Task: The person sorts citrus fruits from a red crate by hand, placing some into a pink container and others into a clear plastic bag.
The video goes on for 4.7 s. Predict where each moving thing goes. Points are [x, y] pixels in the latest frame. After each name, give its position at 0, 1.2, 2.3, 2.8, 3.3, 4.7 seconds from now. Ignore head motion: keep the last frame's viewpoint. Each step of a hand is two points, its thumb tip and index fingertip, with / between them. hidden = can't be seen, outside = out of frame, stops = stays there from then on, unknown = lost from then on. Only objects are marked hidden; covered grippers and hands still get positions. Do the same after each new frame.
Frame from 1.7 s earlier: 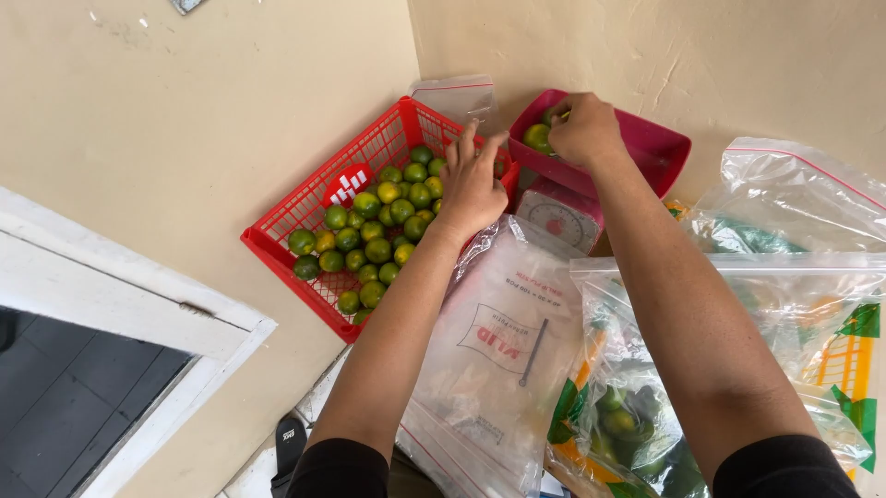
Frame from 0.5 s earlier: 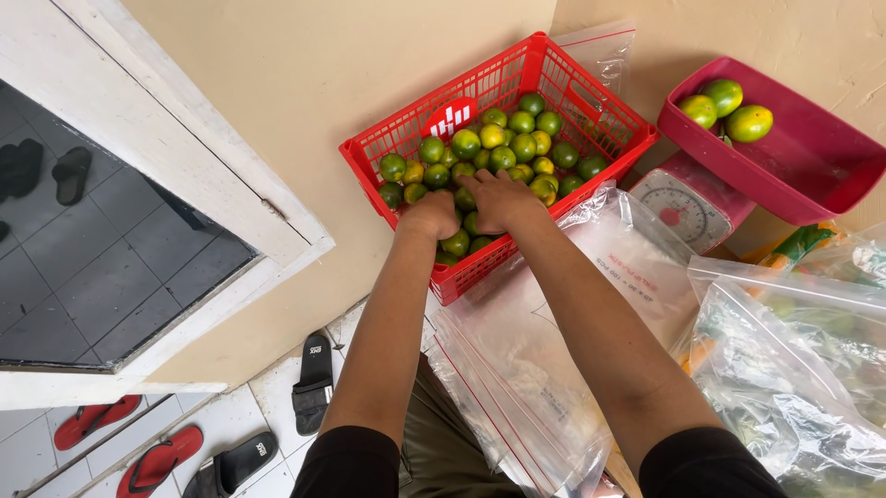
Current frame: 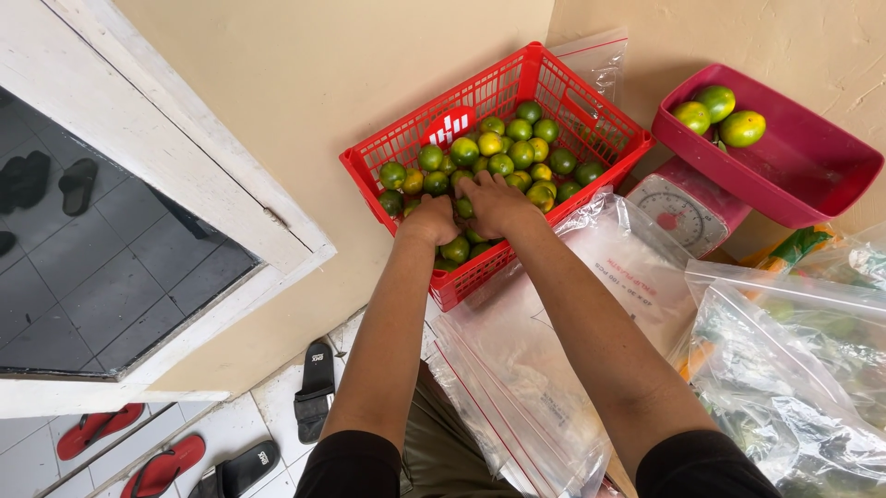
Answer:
green citrus fruit: [465, 206] [489, 161] [475, 153] [486, 147] [486, 154] [489, 153]
left hand: [454, 234]/[443, 202] [456, 161]/[442, 147] [449, 160]/[450, 141] [452, 155]/[440, 132] [453, 156]/[434, 134] [447, 148]/[449, 130]
right hand: [469, 225]/[464, 192] [480, 164]/[487, 142] [466, 163]/[476, 131] [473, 153]/[495, 123] [482, 145]/[479, 136] [491, 137]/[478, 132]

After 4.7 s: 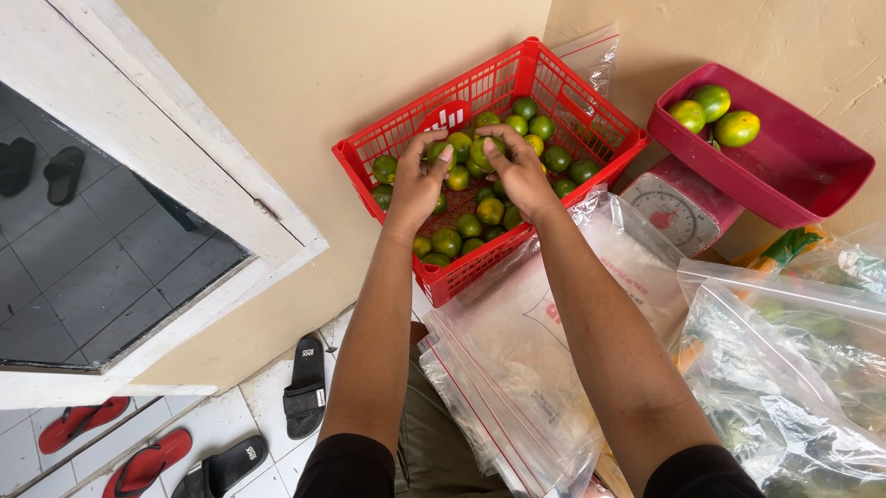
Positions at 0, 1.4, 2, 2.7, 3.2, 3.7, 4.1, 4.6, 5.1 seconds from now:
green citrus fruit: [487, 152] [471, 167] [466, 160] [697, 76] [698, 128] [697, 135] [703, 134] [710, 134] [710, 134]
left hand: [445, 146]/[447, 128] [448, 159]/[462, 157] [459, 153]/[464, 147] [644, 152]/[650, 108] [650, 181]/[688, 132] [655, 184]/[693, 129] [578, 162]/[616, 113] [453, 217]/[459, 196] [435, 237]/[444, 230]
right hand: [490, 136]/[476, 130] [464, 159]/[467, 147] [466, 154]/[467, 138] [705, 68]/[722, 61] [716, 119]/[729, 118] [735, 121]/[735, 118] [708, 59]/[701, 56] [483, 198]/[471, 193] [475, 245]/[480, 227]

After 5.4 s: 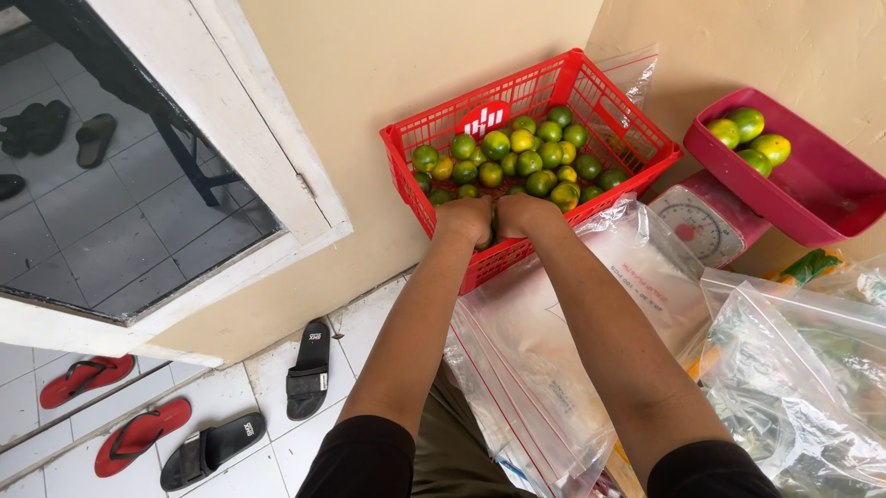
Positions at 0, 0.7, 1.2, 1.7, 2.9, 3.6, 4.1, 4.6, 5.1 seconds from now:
left hand: [473, 235]/[487, 203] [470, 230]/[466, 202] [478, 164]/[460, 127] [460, 146]/[447, 119] [486, 169]/[463, 136] [485, 164]/[477, 126] [482, 158]/[476, 129] [488, 156]/[490, 130] [484, 155]/[473, 131]
right hand: [500, 245]/[505, 232] [498, 250]/[496, 238] [498, 245]/[489, 228] [467, 237]/[486, 214] [505, 150]/[510, 131] [509, 151]/[519, 136] [516, 142]/[524, 129] [516, 137]/[516, 139] [515, 134]/[517, 136]

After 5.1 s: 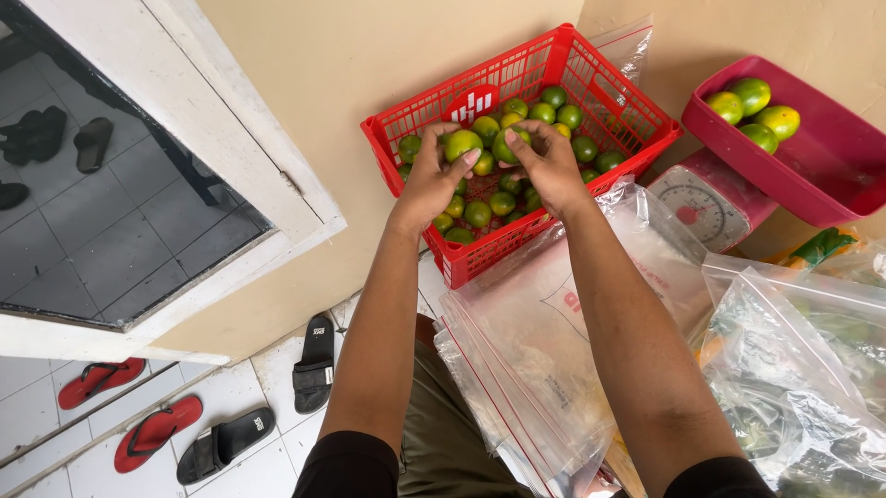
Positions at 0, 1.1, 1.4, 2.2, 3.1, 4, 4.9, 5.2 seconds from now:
large green citrus fruit: [462, 148] [484, 154] [486, 154] [781, 90] [793, 151] [809, 146] stops
left hand: [474, 151]/[462, 125] [489, 170]/[482, 132] [491, 172]/[482, 132] [756, 152]/[764, 65] [760, 159]/[773, 144] [601, 127]/[619, 98] [449, 219]/[455, 205] [453, 216]/[459, 190]
right hand: [505, 126]/[509, 127] [491, 147]/[492, 138] [488, 150]/[490, 140] [783, 76]/[782, 79] [823, 154]/[800, 139] [720, 68]/[711, 61] [503, 223]/[482, 176] [492, 222]/[472, 174]

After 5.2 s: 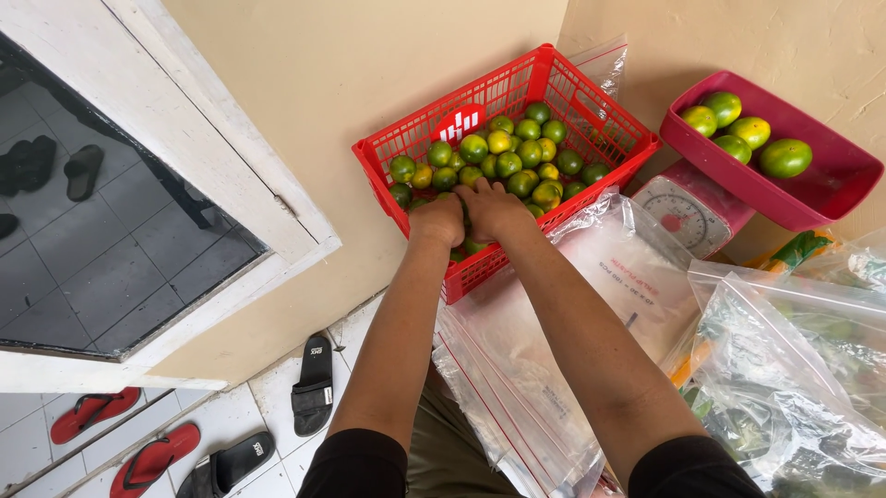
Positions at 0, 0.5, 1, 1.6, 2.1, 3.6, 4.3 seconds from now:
dark green citrus fruit: hidden hidden [480, 166] [492, 155] stops
left hand: [444, 234]/[449, 208] [445, 230]/[454, 229] [461, 239]/[462, 229] [459, 160]/[448, 133] [465, 155]/[463, 136] [470, 166]/[461, 133] [470, 165]/[454, 139]
right hand: [484, 238]/[462, 192] [484, 226]/[476, 189] [477, 168]/[484, 137] [483, 151]/[494, 136] [486, 144]/[480, 133] [479, 156]/[489, 133] [483, 153]/[493, 138]

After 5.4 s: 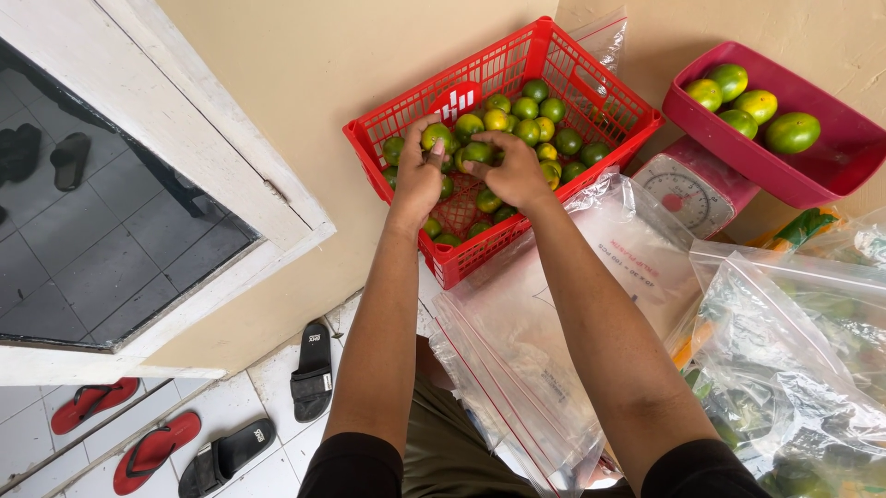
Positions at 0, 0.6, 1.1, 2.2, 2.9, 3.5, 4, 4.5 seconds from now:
yellow-green citrus fruit: [438, 140] [449, 137] [465, 138] [745, 138] [749, 139] stops
clear zip plastic bag: [543, 321] [543, 321] [543, 321] [543, 321] [543, 321] [543, 321] [542, 302] [549, 284]
left hand: [436, 143]/[439, 118] [454, 142]/[441, 119] [461, 144]/[463, 118] [708, 161]/[721, 130] [659, 165]/[667, 141] [511, 293]/[532, 275] [511, 289]/[496, 280] [559, 258]/[565, 248]
right hand: [464, 158]/[471, 134] [470, 191]/[458, 166] [468, 139]/[468, 123] [736, 139]/[748, 149] [718, 88]/[727, 94] [523, 346]/[546, 301] [583, 260]/[576, 252] [576, 229]/[583, 223]

